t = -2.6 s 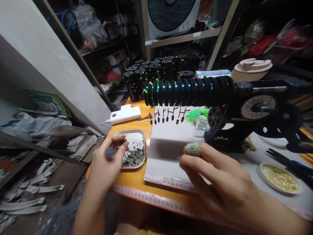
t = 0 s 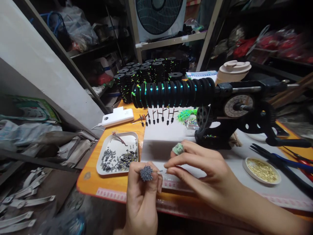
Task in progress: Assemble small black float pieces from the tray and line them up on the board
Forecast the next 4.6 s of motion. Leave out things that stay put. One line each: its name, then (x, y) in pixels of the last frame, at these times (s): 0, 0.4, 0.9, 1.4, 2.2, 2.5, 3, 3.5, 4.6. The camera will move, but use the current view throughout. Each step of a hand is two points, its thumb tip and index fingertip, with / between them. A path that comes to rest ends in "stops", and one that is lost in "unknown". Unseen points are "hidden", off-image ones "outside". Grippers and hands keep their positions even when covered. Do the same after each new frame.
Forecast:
bunch of dark grey beads on wires: (146, 174) (147, 181) (155, 182) (100, 183) (134, 152) (137, 161) (138, 164) (137, 179) hidden
left hand: (151, 170)/(154, 179) (151, 175)/(154, 182) (155, 180)/(159, 184) (112, 171)/(112, 175) (142, 154)/(142, 156) (165, 165)/(162, 169) (165, 167)/(162, 169) (164, 166)/(165, 171) unknown
right hand: (173, 167)/(168, 172) (173, 167)/(166, 173) (174, 177)/(167, 182) (183, 174)/(173, 177) (176, 172)/(180, 181) (179, 176)/(187, 182) (178, 173)/(185, 181) (174, 168)/(170, 172) (165, 188)/(161, 187)

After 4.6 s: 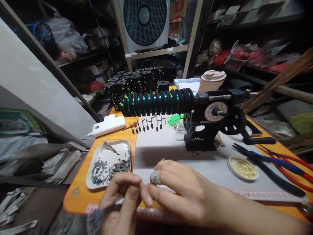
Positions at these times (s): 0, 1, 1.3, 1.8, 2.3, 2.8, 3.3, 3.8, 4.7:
bunch of dark grey beads on wires: hidden (152, 168) (157, 171) (139, 171) (141, 169) (138, 171) (97, 205) (139, 177) (104, 145)
bunch of brown and orange pieces on wires: (110, 148) (110, 148) (110, 148) (110, 148) (110, 148) (110, 148) (110, 148) (110, 148) (108, 141)
right hand: (154, 196)/(152, 196) (163, 167)/(157, 171) (166, 168)/(163, 172) (166, 164)/(162, 170) (165, 166)/(160, 174) (163, 176)/(158, 181) (169, 184)/(162, 189) (164, 174)/(159, 181) (165, 175)/(160, 180)

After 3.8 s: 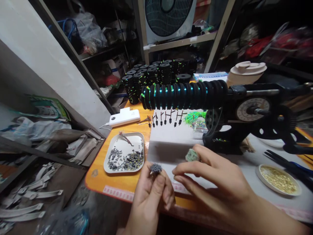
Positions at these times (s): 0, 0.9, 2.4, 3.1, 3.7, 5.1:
bunch of dark grey beads on wires: (156, 168) (120, 135) (146, 170) (153, 167) (157, 168) (156, 160)
bunch of brown and orange pieces on wires: (124, 138) (125, 132) (156, 164) (164, 165) (170, 166) (133, 144)
left hand: (162, 173)/(163, 180) (130, 136)/(127, 139) (168, 167)/(166, 177) (171, 169)/(170, 180) (177, 174)/(175, 177) (163, 162)/(169, 169)
right hand: (184, 170)/(178, 176) (184, 171)/(179, 175) (184, 158)/(183, 164) (183, 160)/(182, 166) (181, 176)/(176, 176) (183, 166)/(178, 170)

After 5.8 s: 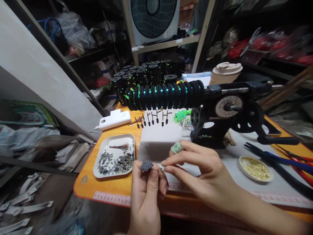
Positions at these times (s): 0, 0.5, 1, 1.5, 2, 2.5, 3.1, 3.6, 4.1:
bunch of dark grey beads on wires: (147, 166) (147, 166) (148, 165) (152, 167) (139, 164) (157, 169) (142, 165) (142, 164) (140, 168)
left hand: (155, 167)/(154, 171) (155, 170)/(156, 183) (159, 169)/(156, 171) (162, 170)/(156, 175) (150, 165)/(150, 167) (165, 169)/(165, 178) (151, 169)/(150, 183) (152, 167)/(151, 179) (150, 167)/(148, 175)
right hand: (169, 164)/(164, 169) (169, 161)/(163, 164) (169, 170)/(159, 172) (170, 174)/(164, 179) (177, 168)/(175, 175) (167, 165)/(163, 169) (169, 163)/(163, 165) (169, 163)/(163, 166) (168, 171)/(164, 175)

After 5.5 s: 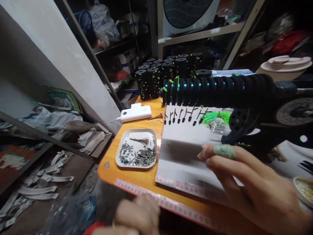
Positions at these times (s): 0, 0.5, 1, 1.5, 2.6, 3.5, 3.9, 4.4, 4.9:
bunch of dark grey beads on wires: hidden (124, 138) (148, 148) (141, 135) (162, 164) (159, 170) (158, 179) (155, 172) (170, 170)
small black cylindrical float piece: hidden hidden hidden hidden (190, 173) (193, 174) (198, 177) (206, 175) hidden
left hand: (152, 213)/(149, 223) (133, 138)/(134, 143) (150, 148)/(150, 152) (158, 141)/(157, 140) (193, 170)/(185, 164) (197, 177)/(183, 168) (189, 172)/(186, 180) (184, 169)/(180, 178) (193, 169)/(194, 174)
right hand: (215, 172)/(200, 170) (203, 176)/(195, 180) (202, 175)/(193, 181) (202, 172)/(198, 180) (211, 181)/(215, 194) (206, 182)/(194, 172) (212, 181)/(199, 182) (220, 179)/(205, 176) (220, 172)/(212, 172)

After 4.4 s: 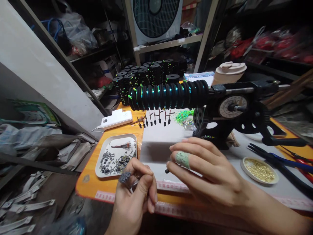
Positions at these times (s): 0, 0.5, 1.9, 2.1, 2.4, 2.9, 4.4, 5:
bunch of dark grey beads on wires: (125, 178) (143, 173) hidden (121, 203) (152, 161) (156, 158) (145, 158) (158, 163)
left hand: (151, 170)/(149, 179) (161, 168)/(165, 172) unknown
right hand: (177, 172)/(167, 172) (179, 166)/(173, 167) (170, 173)/(149, 165) (164, 183)/(156, 189) (176, 158)/(177, 167) (170, 157)/(167, 161) (171, 168)/(163, 175) (169, 162)/(168, 169)

